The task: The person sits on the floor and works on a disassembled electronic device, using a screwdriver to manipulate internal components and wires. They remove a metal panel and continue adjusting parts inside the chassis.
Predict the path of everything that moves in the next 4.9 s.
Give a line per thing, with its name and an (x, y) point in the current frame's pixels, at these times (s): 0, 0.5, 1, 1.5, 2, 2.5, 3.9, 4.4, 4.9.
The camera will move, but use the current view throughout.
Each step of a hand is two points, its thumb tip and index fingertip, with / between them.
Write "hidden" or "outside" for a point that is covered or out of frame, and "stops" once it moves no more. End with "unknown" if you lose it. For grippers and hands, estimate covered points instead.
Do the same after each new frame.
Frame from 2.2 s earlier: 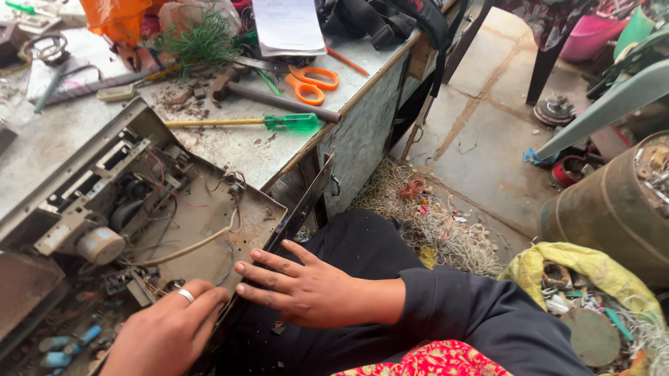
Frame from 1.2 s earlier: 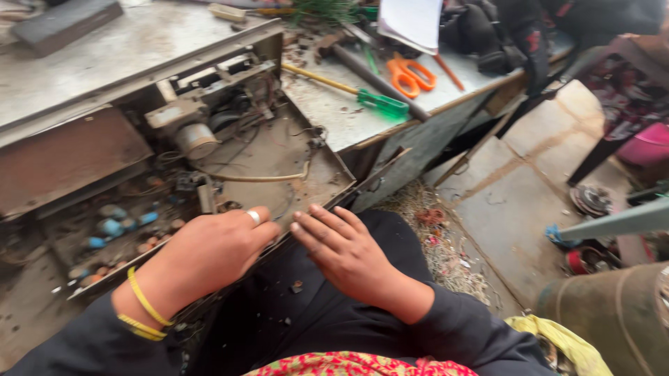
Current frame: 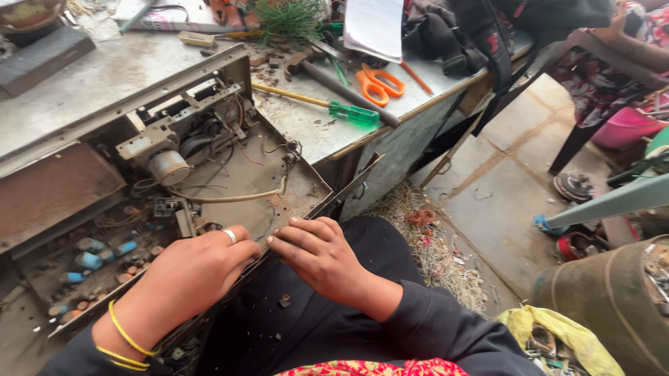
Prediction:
left hand: (245, 265)/(253, 250) (236, 274)/(241, 259) (225, 273)/(244, 257) (215, 274)/(243, 254) (224, 267)/(249, 255) (225, 262)/(248, 255) (264, 264)/(252, 255) (252, 259)/(258, 256) (254, 263)/(248, 261)

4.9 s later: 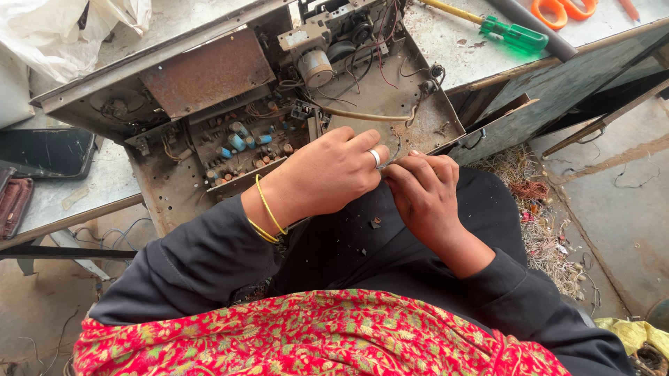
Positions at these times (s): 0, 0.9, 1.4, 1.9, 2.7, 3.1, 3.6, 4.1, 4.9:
left hand: (361, 180)/(356, 177) (353, 176)/(367, 170) (354, 178)/(364, 175) (356, 177)/(364, 176) (351, 176)/(363, 172) (355, 178)/(359, 176) (352, 180)/(367, 166) (330, 214)/(353, 180) (353, 175)/(353, 176)

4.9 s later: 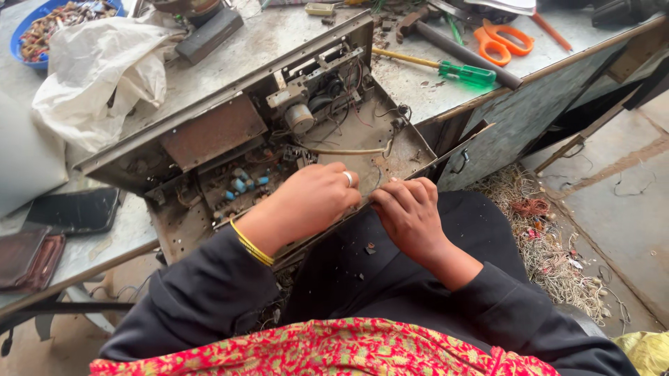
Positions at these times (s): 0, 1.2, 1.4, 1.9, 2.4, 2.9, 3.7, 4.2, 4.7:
open metal cassette deck chassis: (270, 153) (274, 154) (274, 153) (270, 151) (269, 150) (269, 151) (270, 152) (272, 154) (283, 161)

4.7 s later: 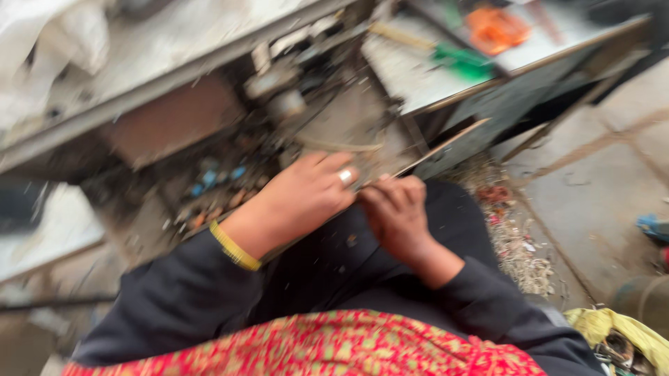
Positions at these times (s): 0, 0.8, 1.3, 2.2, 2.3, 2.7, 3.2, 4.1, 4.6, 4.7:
open metal cassette deck chassis: (256, 146) (256, 145) (252, 145) (251, 143) (250, 142) (251, 141) (246, 138) stops
right hand: (362, 201)/(360, 192) (362, 204)/(366, 193) (362, 205)/(368, 194) (352, 211)/(366, 195) (352, 211)/(365, 195) (352, 213)/(363, 197) (343, 213)/(356, 198) stops

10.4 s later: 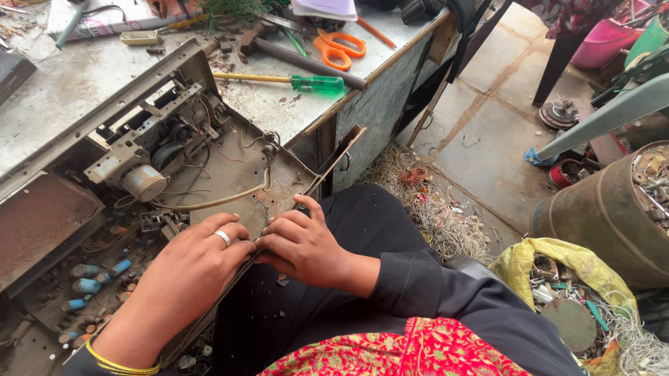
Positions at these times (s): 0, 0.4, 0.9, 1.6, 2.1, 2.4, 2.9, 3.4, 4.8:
open metal cassette deck chassis: (127, 220) (130, 224) (129, 232) (138, 226) stops
left hand: (237, 262)/(244, 248) (241, 268)/(250, 255) (251, 265)/(256, 254) (253, 255)/(256, 246) stops
right hand: (259, 259)/(261, 245) (262, 268)/(265, 249) (268, 263)/(272, 243) (277, 255)/(276, 239) stops

